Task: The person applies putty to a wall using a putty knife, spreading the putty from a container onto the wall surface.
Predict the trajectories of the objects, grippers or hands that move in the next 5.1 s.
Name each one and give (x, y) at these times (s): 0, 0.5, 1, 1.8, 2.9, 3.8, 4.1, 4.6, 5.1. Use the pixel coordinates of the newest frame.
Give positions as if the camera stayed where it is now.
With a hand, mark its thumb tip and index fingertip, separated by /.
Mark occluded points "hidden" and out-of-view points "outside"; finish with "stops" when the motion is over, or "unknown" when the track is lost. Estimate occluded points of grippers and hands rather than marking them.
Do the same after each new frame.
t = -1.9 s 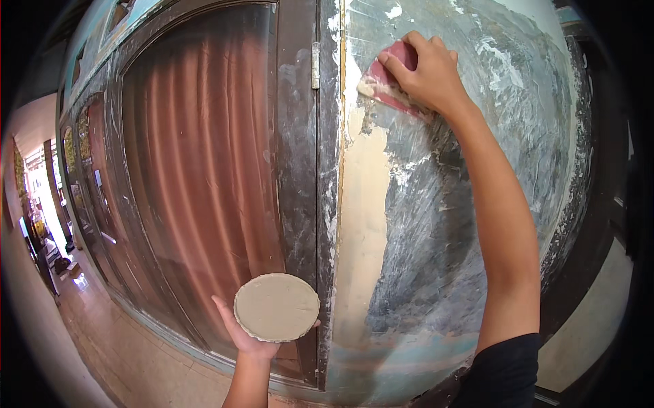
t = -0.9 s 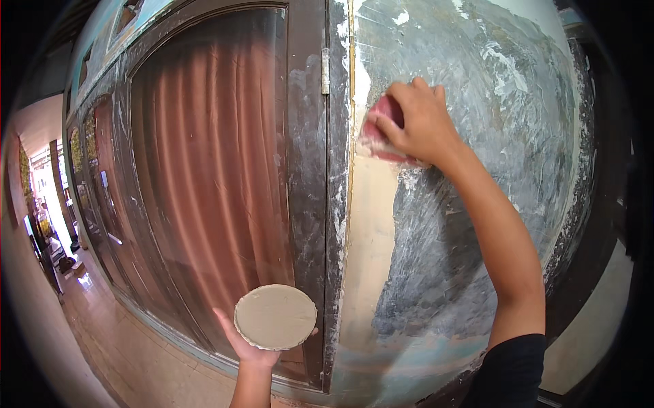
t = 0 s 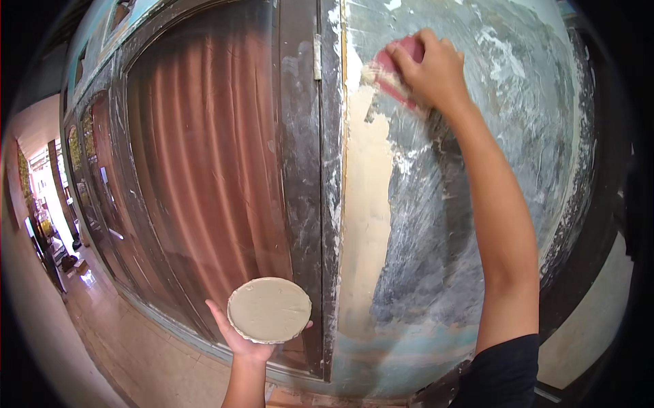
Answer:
round container of beige putty: (269, 310) (277, 324) (315, 343) (353, 365) (340, 343) (352, 335) (352, 336) (348, 333) (350, 326)
red plastic putty scraper: (399, 71) (408, 74) (376, 322) (407, 340) (392, 323) (411, 317) (407, 318) (400, 321) (402, 306)
left hand: (205, 303)/(257, 281) (208, 316)/(269, 290) (249, 330)/(305, 311) (291, 356)/(347, 336) (278, 323)/(340, 312) (289, 311)/(360, 303) (289, 312)/(359, 303) (289, 308)/(353, 299) (288, 303)/(351, 293)
right hand: (384, 58)/(405, 51) (408, 47)/(427, 52) (370, 305)/(364, 300) (425, 348)/(415, 342) (411, 339)/(398, 331) (428, 338)/(410, 331) (425, 337)/(411, 331) (419, 340)/(400, 335) (425, 319)/(412, 309)

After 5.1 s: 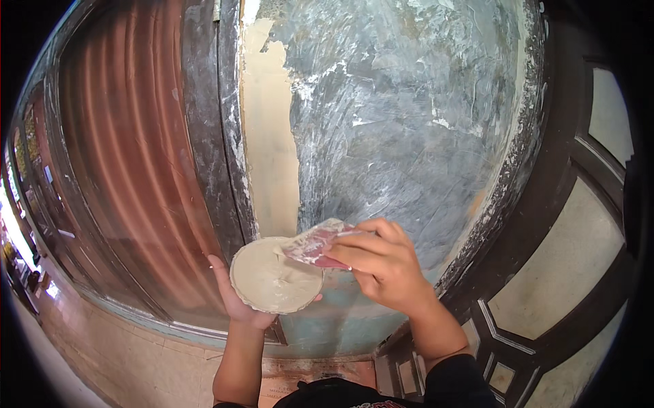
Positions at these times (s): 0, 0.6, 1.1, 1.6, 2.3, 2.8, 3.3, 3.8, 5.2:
round container of beige putty: (276, 275) (258, 234) (247, 230) (231, 240) (215, 250) (208, 262) (217, 266) stops
red plastic putty scraper: (323, 246) (311, 90) (318, 25) (318, 18) (311, 9) (295, 51) (309, 11) (310, 13) (297, 70)
left hand: (210, 255)/(271, 237) (184, 222)/(246, 193) (173, 225)/(234, 193) (160, 237)/(211, 205) (148, 256)/(195, 220) (142, 270)/(187, 234) (150, 273)/(195, 240) (148, 271)/(195, 240) (145, 271)/(194, 235)
right hand: (354, 260)/(334, 248) (327, 71)/(323, 60) outside outside outside (283, 29)/(305, 16) outside (295, 0)/outside (276, 57)/(302, 43)

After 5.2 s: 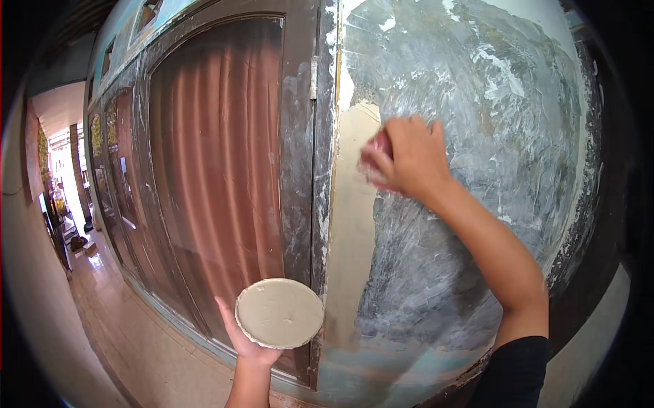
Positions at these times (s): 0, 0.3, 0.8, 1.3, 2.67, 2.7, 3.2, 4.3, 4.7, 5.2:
round container of beige putty: (279, 313) (276, 313) (282, 317) (278, 322) (276, 326) (276, 327) (304, 320) (333, 324) (334, 320) (333, 302)
red plastic putty scraper: (383, 159) (399, 146) (401, 149) (401, 153) (418, 82) (413, 86) (379, 283) (391, 338) (401, 307) (422, 184)
left hand: (213, 300)/(267, 284) (214, 302)/(265, 287) (218, 304)/(270, 288) (214, 309)/(265, 292) (211, 312)/(265, 299) (212, 312)/(266, 299) (236, 292)/(300, 286) (273, 291)/(336, 292) (270, 288)/(332, 284) (266, 275)/(332, 266)
right hand: (365, 144)/(389, 131) (387, 129)/(411, 123) (387, 136)/(410, 125) (391, 127)/(414, 119) (421, 55)/(442, 57) (421, 61)/(439, 61) (402, 307)/(385, 297) (409, 369)/(394, 353) (429, 332)/(416, 315) (436, 174)/(447, 170)

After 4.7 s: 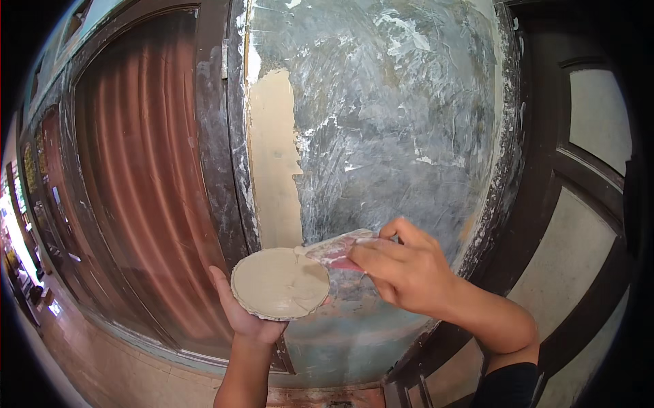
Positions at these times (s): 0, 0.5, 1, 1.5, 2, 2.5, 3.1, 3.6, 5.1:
round container of beige putty: (280, 285) (275, 268) (248, 264) (231, 259) (230, 258) (228, 259) (220, 261) (213, 257) (211, 260)
red plastic putty scraper: (338, 252) (330, 132) (294, 57) (293, 51) (297, 39) (282, 57) (279, 61) (293, 35) (309, 43)
left hand: (212, 267)/(268, 249) (206, 257)/(265, 233) (185, 258)/(239, 234) (171, 258)/(216, 234) (170, 258)/(212, 234) (167, 258)/(211, 233) (160, 260)/(203, 235) (154, 256)/(197, 232) (152, 260)/(195, 233)
right hand: (374, 272)/(353, 255) (342, 120)/(352, 117) (291, 34)/(300, 30) (286, 29)/(295, 22) (283, 20)/(300, 12) (275, 27)/(290, 20) (267, 37)/(281, 24) (279, 18)/(297, 11) (294, 26)/(312, 19)

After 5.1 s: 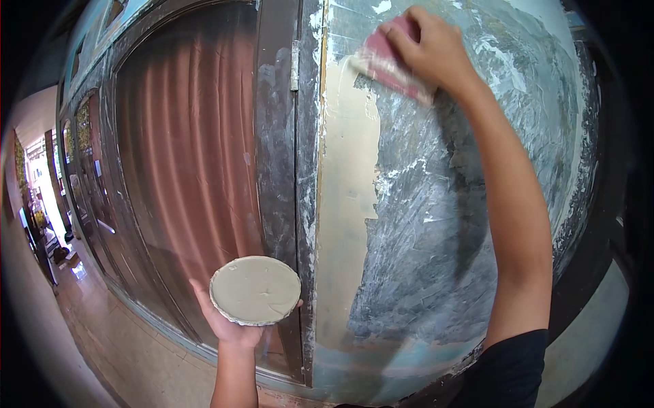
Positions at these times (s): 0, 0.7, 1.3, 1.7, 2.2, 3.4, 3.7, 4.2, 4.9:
round container of beige putty: (255, 291) (254, 296) (245, 310) (258, 321) (319, 358) (347, 390) (333, 384) (322, 376) (326, 373)
red plastic putty scraper: (393, 59) (409, 53) (368, 107) (401, 65) (373, 330) (417, 364) (404, 369) (390, 369) (379, 372)
left hand: (188, 282)/(240, 259) (188, 288)/(239, 267) (177, 300)/(231, 279) (191, 310)/(245, 292) (247, 343)/(307, 322) (287, 382)/(343, 362) (272, 373)/(327, 355) (260, 358)/(321, 347) (272, 354)/(326, 344)
right hand: (378, 36)/(397, 31) (393, 32)/(411, 27) (359, 71)/(374, 61) (400, 29)/(422, 37) (369, 299)/(366, 302) (427, 355)/(423, 349) (425, 370)/(417, 366) (409, 380)/(397, 377) (400, 382)/(387, 377)

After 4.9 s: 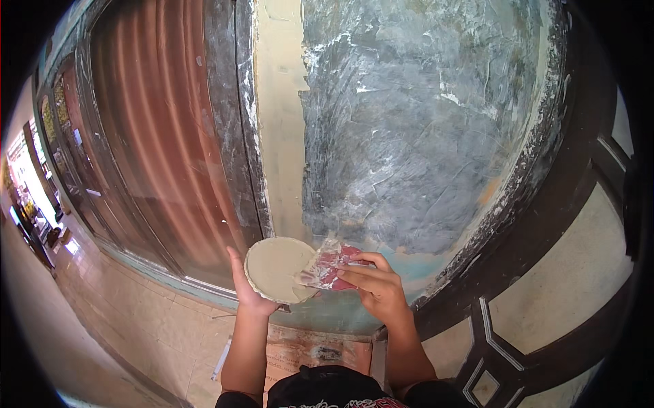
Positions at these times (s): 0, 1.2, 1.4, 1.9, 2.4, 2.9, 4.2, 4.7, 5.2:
round container of beige putty: (281, 270) (246, 300) (244, 301) (245, 298) (243, 299) (240, 297) hidden (236, 297) (234, 294)
red plastic putty scraper: (333, 267) (327, 226) (328, 222) (323, 228) (325, 224) (324, 210) (322, 208) (326, 206) (325, 195)
left hand: (226, 249)/(280, 238) (190, 298)/(227, 274) (189, 298)/(227, 275) (191, 297)/(229, 272) (189, 299)/(227, 272) (185, 295)/(223, 271) unknown
right hand: (358, 284)/(340, 272) (332, 223)/(334, 213) (333, 221)/(334, 211) (327, 224)/(328, 216) (328, 221)/(328, 215) (329, 210)/(330, 204) (328, 206)/(331, 203) (331, 206)/(335, 202) (328, 199)/(333, 197)

